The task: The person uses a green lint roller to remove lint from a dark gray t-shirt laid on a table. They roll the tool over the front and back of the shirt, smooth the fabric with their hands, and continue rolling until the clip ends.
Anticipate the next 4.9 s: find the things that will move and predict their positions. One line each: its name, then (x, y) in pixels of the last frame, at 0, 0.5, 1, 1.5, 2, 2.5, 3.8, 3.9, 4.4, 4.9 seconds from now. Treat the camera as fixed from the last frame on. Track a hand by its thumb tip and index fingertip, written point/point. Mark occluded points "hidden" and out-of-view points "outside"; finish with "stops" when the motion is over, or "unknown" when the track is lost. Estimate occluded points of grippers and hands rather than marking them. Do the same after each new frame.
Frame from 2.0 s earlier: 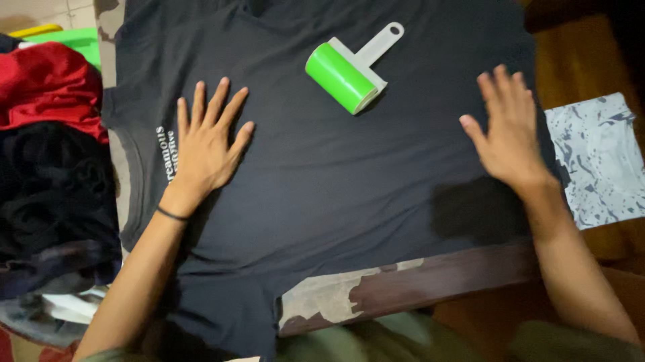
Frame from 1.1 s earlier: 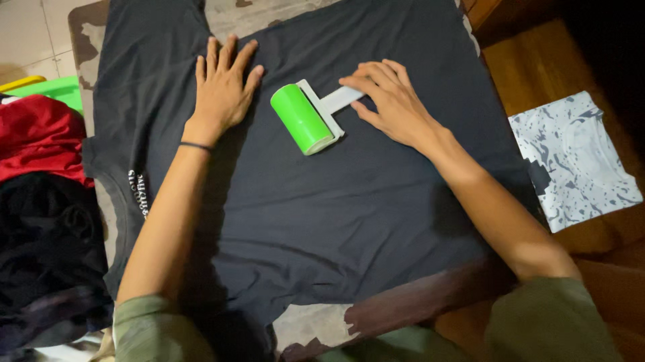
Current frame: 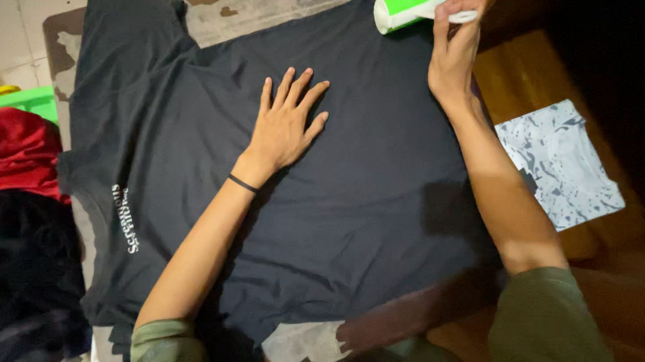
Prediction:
green and white lint roller: (413, 9) (426, 24) (421, 5) (428, 17) (419, 34) (385, 49) (382, 40) (374, 37) (355, 25) (348, 6)
dark gray t-shirt: (277, 186) (277, 186) (277, 186) (277, 186) (277, 186) (277, 186) (277, 186) (290, 164) (271, 113) (272, 96)
left hand: (327, 115)/(327, 81) (340, 102)/(339, 69) (339, 100)/(339, 68) (340, 97)/(340, 66) (337, 93)/(330, 57) (335, 92)/(335, 66) (336, 99)/(335, 72) (333, 101)/(332, 74) (326, 101)/(327, 72) (322, 91)/(319, 64)
right hand: (445, 11)/(451, 12) (462, 5)/(469, 10) (448, 15)/(455, 14) (450, 12)/(456, 14) (440, 12)/(448, 14) (372, 68)/(386, 57) (389, 93)/(392, 72) (380, 97)/(383, 74) (369, 107)/(371, 86) (378, 91)/(379, 74)

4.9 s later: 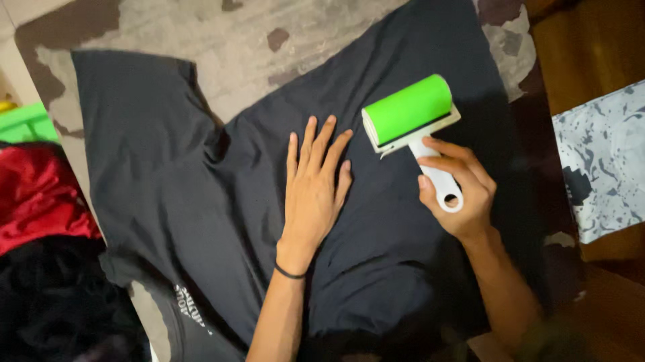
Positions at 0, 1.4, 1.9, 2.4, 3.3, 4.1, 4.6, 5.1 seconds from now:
green and white lint roller: (413, 121) (439, 183) (441, 123) (436, 117) (431, 98) (442, 139) (446, 110) (450, 117)
dark gray t-shirt: (297, 236) (306, 346) (274, 361) stops
left hand: (346, 162)/(345, 129) (360, 199)/(355, 157) (351, 173)/(350, 139) (361, 171)/(359, 134) stops
right hand: (418, 173)/(423, 156) (454, 223)/(459, 205) (447, 152)/(457, 138) (448, 143)/(456, 123) (432, 131)/(441, 115) (459, 158)/(470, 143) (458, 144)/(467, 123) (453, 153)/(462, 132)

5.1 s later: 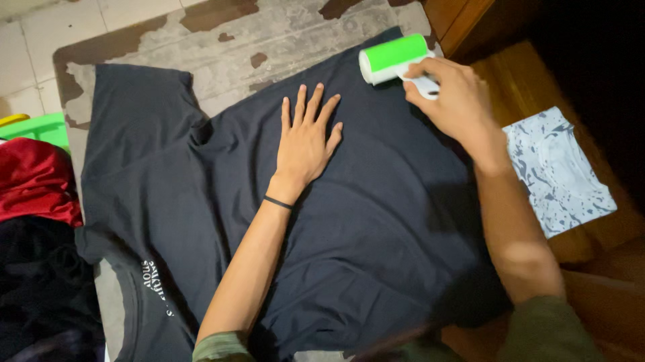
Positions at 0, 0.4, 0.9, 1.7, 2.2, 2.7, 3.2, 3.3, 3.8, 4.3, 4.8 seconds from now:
green and white lint roller: (398, 62) (415, 97) (402, 75) (449, 171) (430, 124) (426, 122) (408, 109) (406, 102) (400, 93) (399, 100) (382, 56)
right hand: (406, 89)/(410, 74) (433, 110)/(437, 97) (415, 100)/(416, 84) (471, 188)/(474, 179) (452, 150)/(450, 134) (440, 146)/(440, 128) (421, 132)/(419, 117) (415, 129)/(413, 114) (409, 119)/(412, 102) (408, 127)/(410, 110) (384, 79)/(388, 67)

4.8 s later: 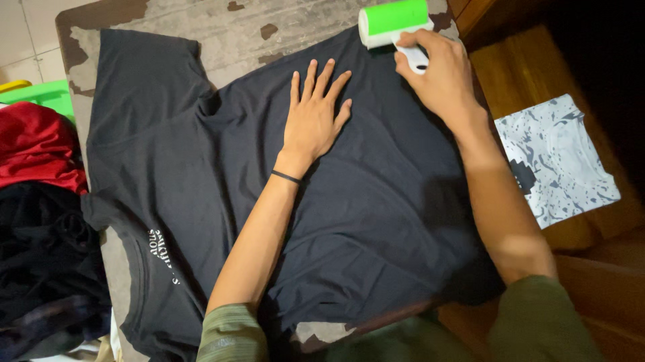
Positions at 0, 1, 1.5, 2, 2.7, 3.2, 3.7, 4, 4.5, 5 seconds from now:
green and white lint roller: (397, 28) (403, 46) (408, 58) (414, 73) (413, 61) (397, 21) (411, 52) (417, 63) (420, 70) (411, 51)
right hand: (397, 54)/(403, 41) (402, 79)/(407, 60) (407, 88)/(413, 72) (415, 103)/(420, 85) (418, 90)/(422, 73) (398, 50)/(405, 31) (419, 83)/(422, 63) (427, 88)/(431, 72) (433, 94)/(436, 76) (415, 80)/(417, 63)

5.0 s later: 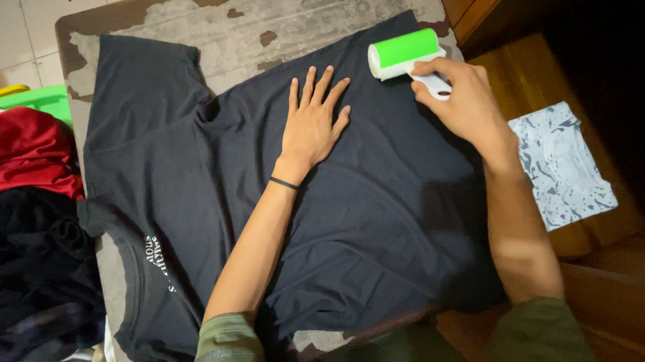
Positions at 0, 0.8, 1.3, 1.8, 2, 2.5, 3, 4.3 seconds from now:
green and white lint roller: (408, 57) (379, 57) (394, 90) (377, 46) (377, 46) (387, 66) (382, 58) (395, 91)
left hand: (348, 109)/(346, 78) (350, 110)/(340, 72) (348, 108)/(334, 69) (349, 108)/(336, 71) (349, 108)/(336, 71) (349, 108)/(336, 71) (348, 108)/(339, 75) (349, 108)/(335, 69)
right hand: (412, 86)/(415, 70) (383, 84)/(385, 67) (402, 104)/(405, 92) (381, 82)/(382, 61) (380, 82)/(381, 62) (396, 91)/(397, 74) (390, 86)/(389, 70) (407, 109)/(408, 96)

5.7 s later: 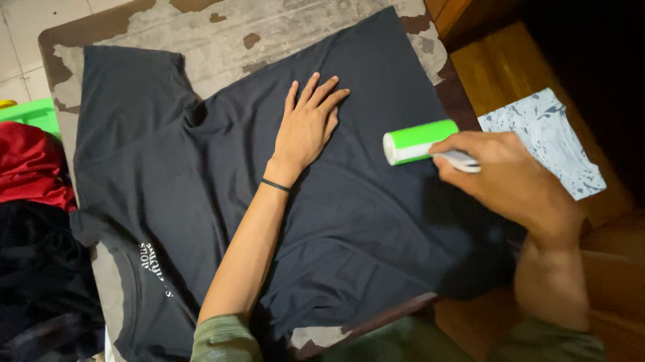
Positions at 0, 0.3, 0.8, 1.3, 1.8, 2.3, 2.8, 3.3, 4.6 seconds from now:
green and white lint roller: (425, 145) (422, 110) (388, 32) (418, 91) (388, 49) (380, 85) (367, 82) stops
dark gray t-shirt: (271, 204) (271, 204) (271, 204) (271, 204) (271, 204) (271, 204) (271, 204) (276, 198) (276, 174)
right hand: (435, 165)/(434, 150) (439, 129)/(435, 115) (397, 65)/(395, 46) (431, 113)/(431, 100) (391, 72)/(391, 58) (397, 101)/(391, 88) (369, 149)/(365, 111) (385, 92)/(402, 56) (378, 15)/outside

